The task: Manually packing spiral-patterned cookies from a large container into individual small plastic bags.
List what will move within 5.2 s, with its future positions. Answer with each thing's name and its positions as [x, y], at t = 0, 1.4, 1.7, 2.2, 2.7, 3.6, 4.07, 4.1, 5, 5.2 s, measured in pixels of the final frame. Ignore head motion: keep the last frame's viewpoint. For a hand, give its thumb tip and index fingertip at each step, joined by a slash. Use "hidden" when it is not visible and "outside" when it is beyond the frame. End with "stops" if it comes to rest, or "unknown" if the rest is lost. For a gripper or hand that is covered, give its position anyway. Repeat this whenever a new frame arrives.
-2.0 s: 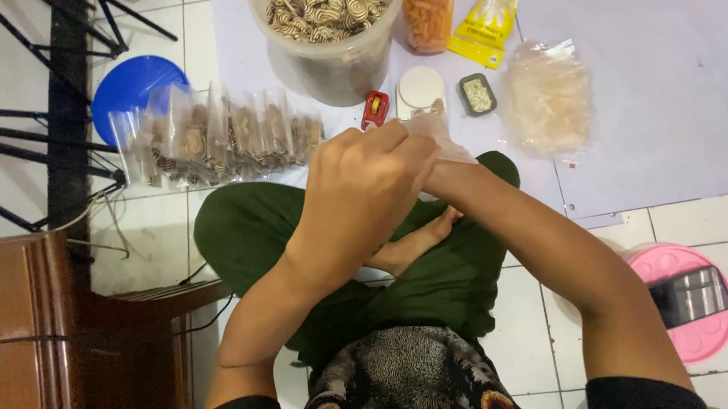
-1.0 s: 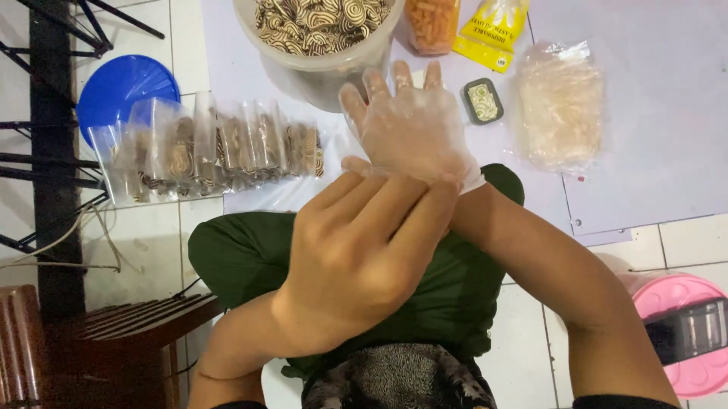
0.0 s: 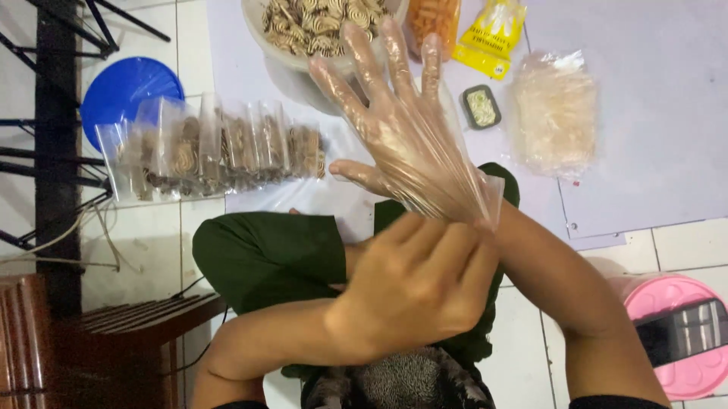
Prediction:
left hand: [472, 241]/[473, 241] [434, 196]/[426, 200] [425, 197]/[405, 200] [430, 185]/[437, 173] [411, 158]/[394, 114] [429, 134]/[435, 123] [464, 170]/[451, 136] [452, 172]/[434, 138] [355, 199]/[351, 185] [361, 202]/[357, 186]
right hand: [332, 169]/[320, 64] [552, 70]/outside [544, 79]/[482, 3] [527, 95]/[460, 10] [400, 104]/[483, 22] [411, 122]/[511, 55] [454, 114]/[506, 79] [467, 115]/[518, 81] [574, 118]/[589, 99] [628, 98]/[617, 85]

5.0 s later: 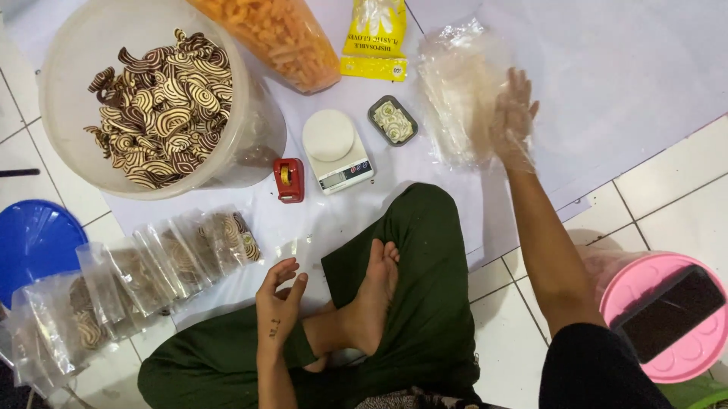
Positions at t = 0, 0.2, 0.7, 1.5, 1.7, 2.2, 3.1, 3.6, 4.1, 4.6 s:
small clear plastic bag: hidden [525, 99] [396, 302] [243, 338] [298, 299] [368, 252] [312, 292] [272, 315] [273, 276] [262, 291]
small clear plastic bag: hidden hidden [565, 99] [565, 99] [565, 99] [537, 84] [493, 91] [478, 116] hidden hidden
left hand: [304, 280]/[296, 264] [309, 285]/[300, 267] [349, 305]/[320, 250] [250, 343]/[247, 368] [289, 323]/[284, 355] [344, 282]/[335, 266] [265, 320]/[274, 310] [253, 326]/[239, 327] [299, 301]/[297, 287] [263, 303]/[259, 296]
right hand: [499, 99]/[507, 72] [542, 85]/[528, 63] [429, 240]/[374, 295] [501, 159]/[504, 140] [547, 114]/[567, 86] [542, 122]/[534, 124] [506, 83]/[511, 84] [470, 108]/[499, 88] [296, 296]/[285, 258] [306, 282]/[284, 254]

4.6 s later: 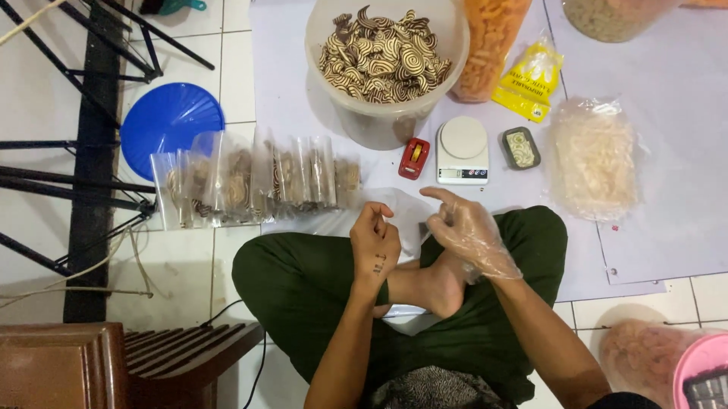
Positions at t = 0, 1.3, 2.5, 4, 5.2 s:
small clear plastic bag: [392, 216] [366, 197] [374, 186] [378, 204] [395, 193]
spiral-patterned cookie: hidden hidden hidden [359, 204] [370, 180]
left hand: [385, 228]/[390, 219] [368, 202]/[365, 192] [381, 206]/[378, 193] [330, 187]/[354, 170] [361, 188]/[378, 182]
right hand: [435, 224]/[422, 195] [402, 114]/[418, 120] [398, 68]/[395, 60] [388, 189]/[364, 182] [407, 106]/[402, 78]

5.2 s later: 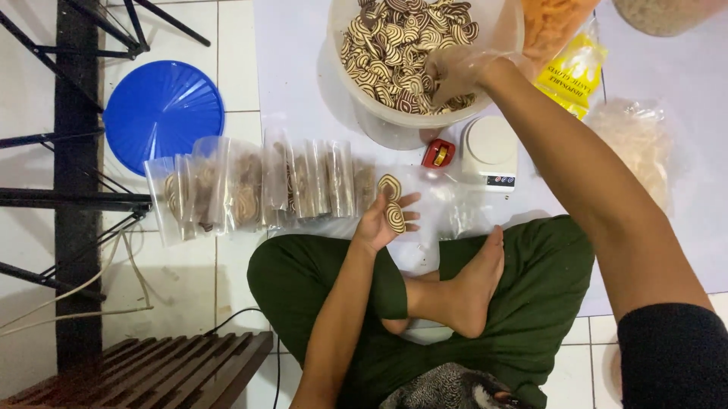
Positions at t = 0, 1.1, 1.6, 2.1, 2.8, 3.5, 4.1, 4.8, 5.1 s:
small clear plastic bag: [415, 202] [404, 197] [406, 196] [404, 194] [408, 180] [441, 210] [441, 204] [421, 218] [416, 210]
spiral-patterned cookie: [389, 187] [383, 189] [382, 188] [379, 189] [385, 188] [411, 200] hidden hidden hidden
spiral-patterned cookie: hidden hidden hidden hidden [486, 145] [507, 185] hidden hidden hidden
left hand: [378, 196]/[397, 189] [373, 187]/[385, 179] [371, 187]/[385, 186] [368, 187]/[381, 187] [370, 187]/[381, 185] [395, 198]/[414, 199] [401, 199]/[416, 192] [377, 202]/[403, 198] [383, 196]/[397, 195]
right hand: [440, 112]/[435, 78] [442, 101]/[428, 77] [447, 94]/[416, 87] [463, 67]/[463, 76] [496, 164]/[474, 139] [518, 206]/[515, 176] [443, 180]/[459, 147] [424, 204]/[422, 198] [428, 174]/[422, 161]

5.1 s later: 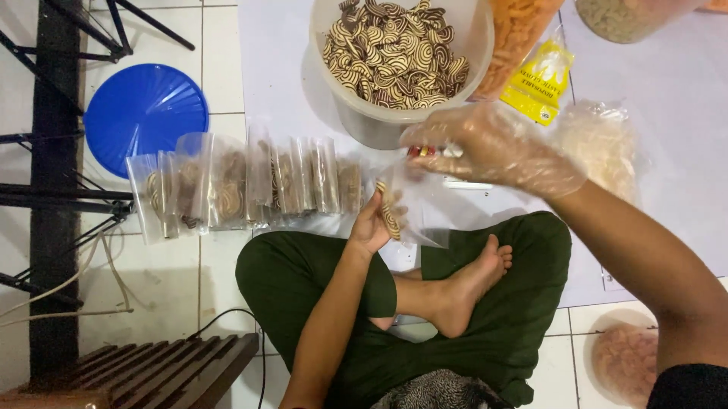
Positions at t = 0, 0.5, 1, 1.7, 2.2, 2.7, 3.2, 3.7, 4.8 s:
small clear plastic bag: [407, 207] [403, 192] [395, 179] [425, 183] [432, 185] [476, 134] [476, 135] [476, 135] [437, 194]
left hand: [374, 193]/[389, 192] [371, 186]/[396, 185] [363, 176]/[375, 172] [386, 192]/[410, 174] [395, 194]/[401, 187] [379, 210]/[390, 204] [392, 203]/[399, 205] [395, 200]/[400, 201] [395, 197]/[413, 189]
right hand: [416, 159]/[410, 148] [432, 49]/[417, 41] [423, 38]/[433, 36] [440, 166]/[426, 148] [497, 211]/[478, 183] [513, 123]/[499, 120] [494, 172]/[487, 166] [490, 181]/[487, 173] [489, 182]/[472, 168]

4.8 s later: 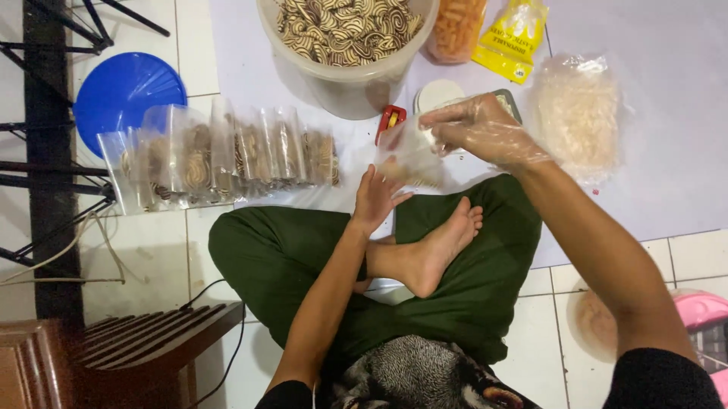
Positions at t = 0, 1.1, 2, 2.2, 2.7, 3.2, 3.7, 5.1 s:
small clear plastic bag: [407, 157] [368, 178] [368, 177] [367, 179] [366, 178] [359, 155] [388, 161] [432, 159]
left hand: [368, 164]/[391, 158] [334, 162]/[355, 165] [333, 165]/[350, 168] [332, 166]/[351, 169] [330, 164]/[356, 169] [321, 146]/[348, 141] [346, 151]/[374, 141] [386, 183]/[421, 166]
right hand: [441, 130]/[426, 120] [399, 33]/[394, 32] [371, 20]/outside [381, 28]/[370, 30] [379, 13]/[366, 5] [356, 116]/[348, 98] [371, 160]/[369, 138] [436, 121]/[430, 111]

